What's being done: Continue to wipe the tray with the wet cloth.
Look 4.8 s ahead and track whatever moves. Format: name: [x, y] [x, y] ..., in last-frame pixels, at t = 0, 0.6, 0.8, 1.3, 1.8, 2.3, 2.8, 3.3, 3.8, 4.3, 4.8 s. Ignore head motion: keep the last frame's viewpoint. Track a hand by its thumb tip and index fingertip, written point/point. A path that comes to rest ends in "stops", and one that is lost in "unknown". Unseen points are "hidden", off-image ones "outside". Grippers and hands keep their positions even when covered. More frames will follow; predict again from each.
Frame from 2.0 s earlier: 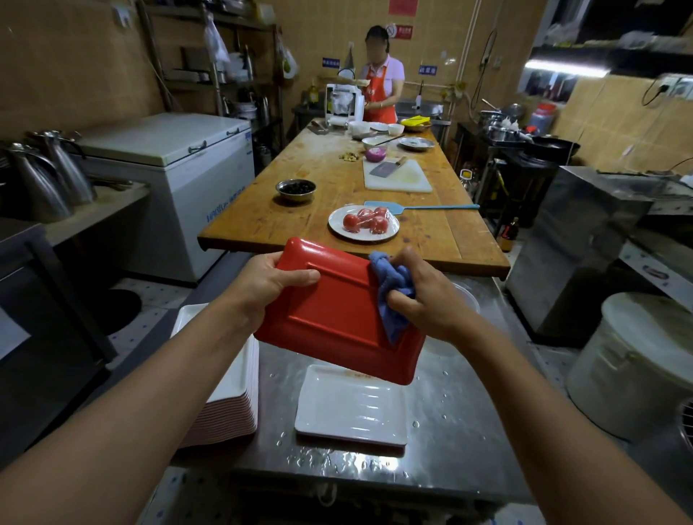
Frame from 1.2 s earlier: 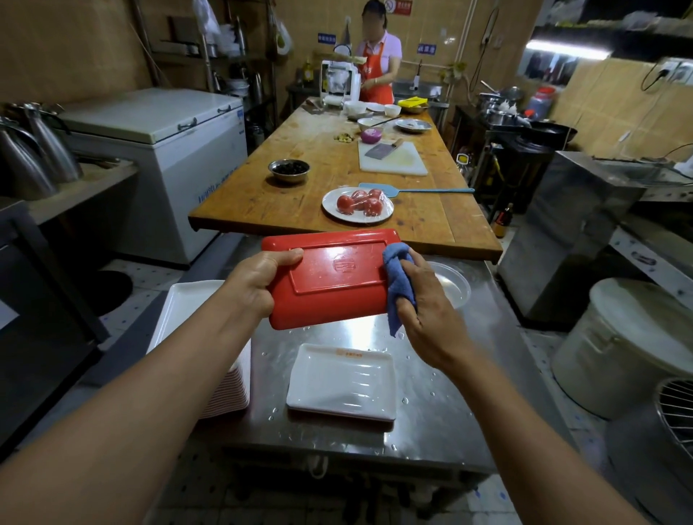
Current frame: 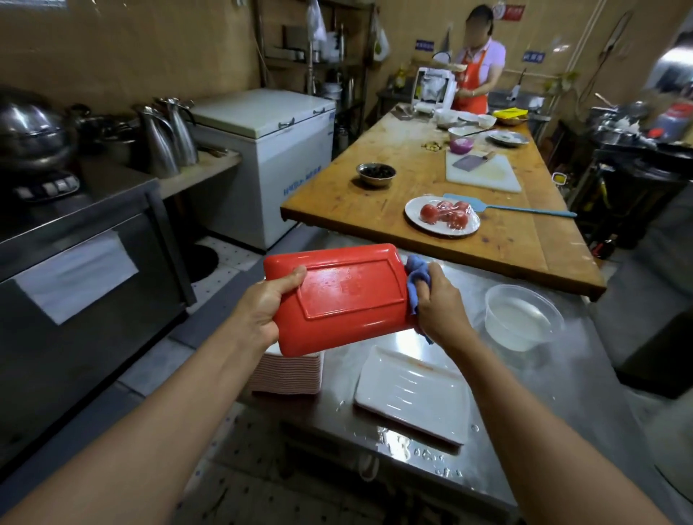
blue cloth: [417, 281] [380, 304] [380, 310] [385, 317] [394, 327] [416, 362] [440, 391] [398, 367] [374, 386] [418, 412] [433, 386]
white tray with red underside: [340, 298] [289, 289] [284, 300] [287, 316] [290, 308] stops
left hand: [312, 273]/[312, 276] [298, 303]/[291, 303] [278, 335]/[280, 337] [267, 371]/[279, 366] [323, 354]/[291, 334] [372, 372]/[361, 353] [357, 381]/[362, 366] stops
right hand: [422, 277]/[411, 278] [380, 286]/[380, 278] [382, 295]/[381, 288] [385, 303]/[386, 296] [395, 317]/[397, 305] [422, 370]/[421, 355] [441, 398]/[441, 381] [404, 366]/[400, 358] [372, 398]/[369, 383] [431, 421]/[419, 408] [435, 393]/[435, 383]

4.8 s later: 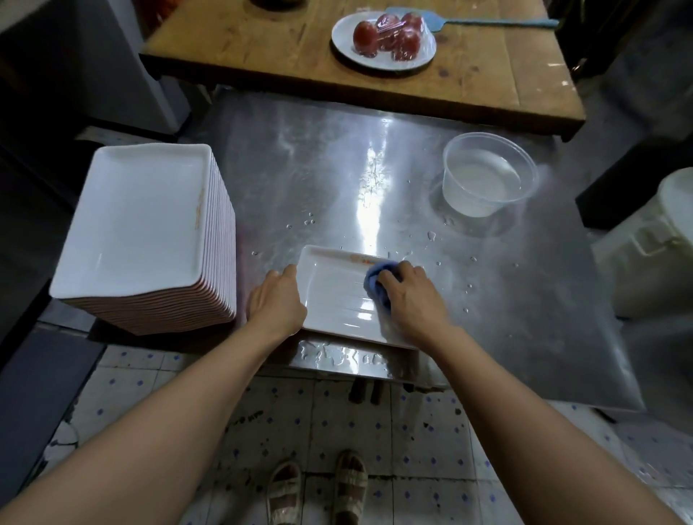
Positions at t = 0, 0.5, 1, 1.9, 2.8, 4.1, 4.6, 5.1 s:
blue cloth: [380, 281] [415, 299] [445, 311] [463, 186] [458, 91] [513, 161] [480, 139] [434, 167]
white tray with red underside: [355, 296] [355, 296] [356, 293] [356, 214] [358, 188] [385, 171] [354, 166] [337, 155]
left hand: [287, 297]/[293, 274] [309, 301]/[306, 276] [362, 324]/[354, 324] [320, 183]/[322, 193] [282, 129]/[307, 137] [382, 97]/[386, 13] [305, 106]/[297, 73] [290, 114]/[282, 111]
right hand: [384, 290]/[383, 276] [429, 309]/[420, 290] [459, 304]/[451, 290] [481, 194]/[471, 157] [464, 113]/[471, 73] [481, 186]/[523, 110] [491, 147]/[485, 95] [429, 215]/[430, 162]

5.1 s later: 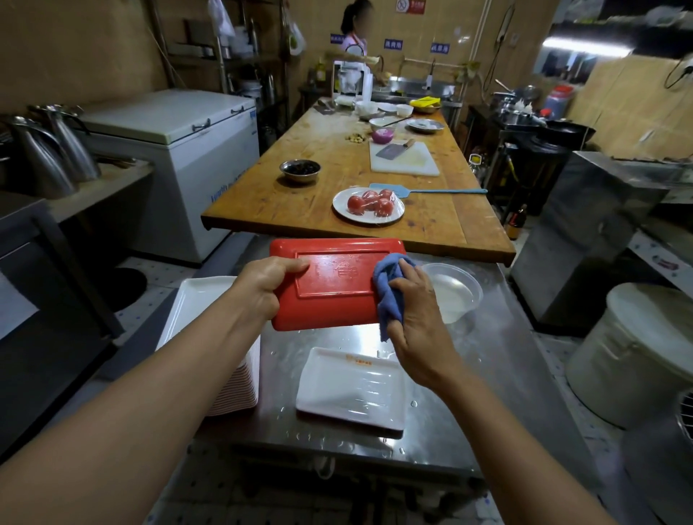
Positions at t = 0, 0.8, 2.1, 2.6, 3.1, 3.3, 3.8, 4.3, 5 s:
blue cloth: [388, 290] [302, 285] [309, 321] [321, 332] [335, 332] [359, 336] [380, 390] [384, 379] [318, 371]
white tray with red underside: [338, 284] [264, 305] [197, 318] [202, 327] [206, 321] stops
left hand: [314, 265]/[310, 264] [228, 283]/[222, 284] [188, 349]/[199, 360] [214, 407]/[198, 379] [269, 347]/[234, 339] [312, 347]/[300, 324] [307, 387]/[294, 368] [293, 398]/[295, 385] [297, 399]/[297, 388]
right hand: [387, 315]/[386, 288] [301, 287]/[300, 269] [305, 305]/[303, 286] [320, 315]/[317, 297] [333, 320]/[331, 299] [357, 327]/[358, 305] [377, 395]/[385, 380] [393, 376]/[394, 370] [316, 384]/[313, 369]

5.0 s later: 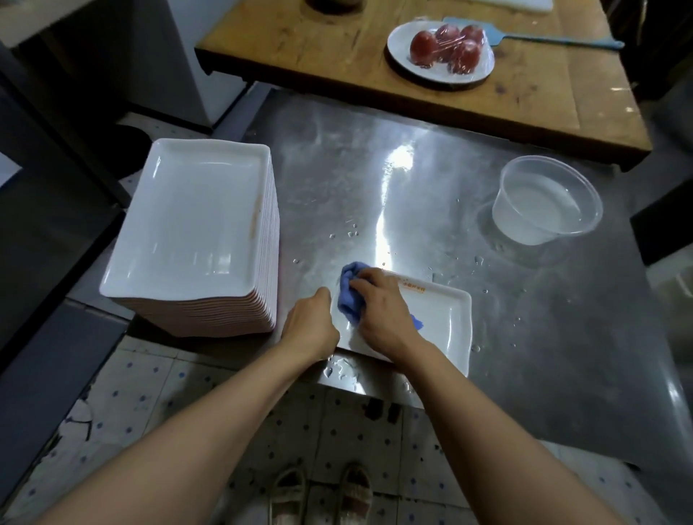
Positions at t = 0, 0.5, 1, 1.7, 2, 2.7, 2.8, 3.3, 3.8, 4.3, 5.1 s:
blue cloth: [354, 293] [369, 337] [442, 353] [495, 335] [519, 320] [520, 144] [521, 131] [623, 89] [539, 145] [508, 125] [558, 177]
white tray with red underside: [403, 322] [403, 322] [403, 322] [399, 317] [410, 301] [434, 268] [434, 265] [460, 211] [451, 168] [429, 156] [441, 111]
left hand: [325, 323]/[325, 311] [322, 327]/[334, 319] [322, 326]/[332, 322] [392, 350]/[395, 350] [416, 311]/[415, 306] [415, 209]/[431, 220] [409, 203]/[427, 214] [410, 155]/[432, 161] [395, 140]/[408, 137] [371, 128]/[388, 126] [390, 94]/[408, 92]
right hand: [350, 310]/[347, 289] [382, 357]/[366, 341] [453, 347]/[447, 334] [506, 348]/[496, 329] [533, 325]/[515, 307] [527, 180]/[532, 144] [532, 165]/[528, 141] [619, 125]/[641, 70] [538, 149]/[581, 123] [505, 134]/[542, 101] [545, 168]/[598, 147]

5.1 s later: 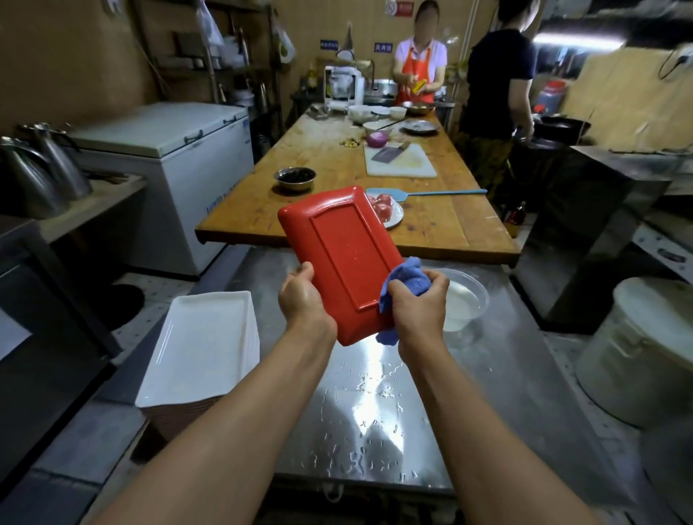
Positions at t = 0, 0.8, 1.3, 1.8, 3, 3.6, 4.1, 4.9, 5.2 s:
blue cloth: [402, 290] [447, 272] [435, 251] [406, 273] [385, 294] [381, 279] [444, 345] [458, 439] [458, 433]
white tray with red underside: [344, 263] [367, 278] [371, 274] [358, 271] [328, 306] [326, 306] [344, 320] [366, 354] [355, 336]
left hand: [312, 262]/[320, 260] [347, 246]/[344, 236] [342, 260]/[337, 241] [338, 257]/[332, 249] [291, 283]/[295, 277] [289, 284]/[295, 274] [306, 300]/[308, 290] [350, 333]/[349, 323] [339, 318]/[339, 306]
right hand: [393, 287]/[415, 274] [436, 281]/[446, 255] [429, 267]/[441, 241] [406, 302]/[403, 275] [387, 306]/[390, 288] [378, 282]/[374, 262] [446, 341]/[449, 335] [439, 403]/[441, 372] [415, 369]/[423, 334]

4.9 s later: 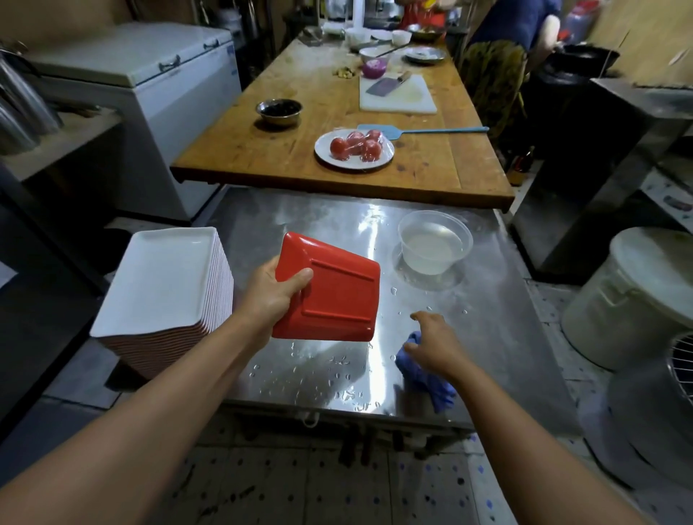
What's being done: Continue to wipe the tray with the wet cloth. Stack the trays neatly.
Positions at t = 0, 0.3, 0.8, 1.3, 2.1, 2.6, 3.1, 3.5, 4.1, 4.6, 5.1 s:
white tray with red underside: [327, 290] [311, 270] [198, 219] [114, 259] [144, 281] [139, 275] [144, 279] [143, 280] [124, 281] [115, 303] [130, 300]
stack of red and white trays: [166, 306] [166, 306] [166, 306] [166, 306] [166, 306] [166, 306] [162, 309] [163, 309] [148, 310] [139, 326] [149, 322]
left hand: [309, 268]/[309, 258] [293, 250]/[293, 238] [183, 224]/[179, 209] [115, 289]/[121, 286] [160, 357]/[140, 335] [150, 307]/[142, 289] [111, 283]/[148, 289] [125, 294]/[143, 298] [106, 301]/[132, 300] [97, 319]/[119, 323] [100, 328]/[120, 318]
right hand: [406, 341]/[411, 313] [381, 307]/[393, 273] [282, 250]/[287, 215] [222, 236]/[219, 225] [229, 273]/[236, 261] [215, 278]/[226, 270] [182, 285]/[187, 289] [193, 292]/[188, 295] [178, 310]/[177, 300] [173, 335]/[171, 319] [168, 304]/[198, 292]

